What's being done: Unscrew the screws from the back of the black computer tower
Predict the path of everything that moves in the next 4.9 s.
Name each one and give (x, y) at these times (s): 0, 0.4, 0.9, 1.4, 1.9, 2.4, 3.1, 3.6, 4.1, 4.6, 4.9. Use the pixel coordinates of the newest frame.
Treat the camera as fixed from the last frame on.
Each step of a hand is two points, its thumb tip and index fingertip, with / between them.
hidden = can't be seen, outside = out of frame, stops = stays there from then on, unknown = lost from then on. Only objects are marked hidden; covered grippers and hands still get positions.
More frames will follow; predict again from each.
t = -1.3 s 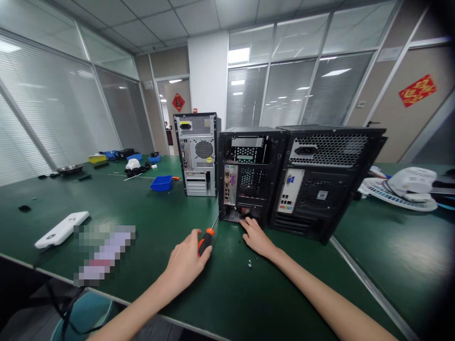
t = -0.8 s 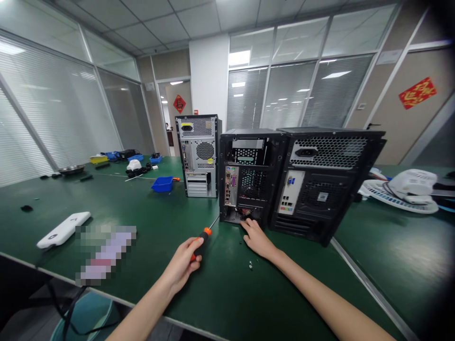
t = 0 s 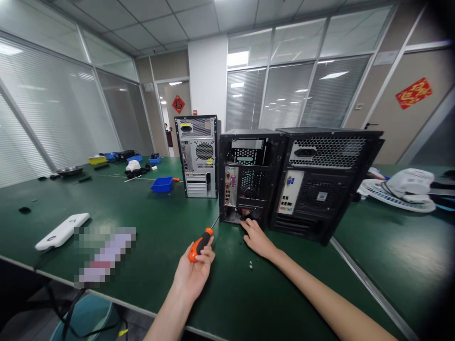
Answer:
left hand: (197, 244)/(211, 238) (195, 241)/(210, 235) (196, 239)/(210, 237) (199, 237)/(210, 239) (200, 238)/(209, 244) (202, 237)/(202, 255) (210, 239)/(209, 243) (211, 242)/(210, 241) (210, 244)/(210, 241) stops

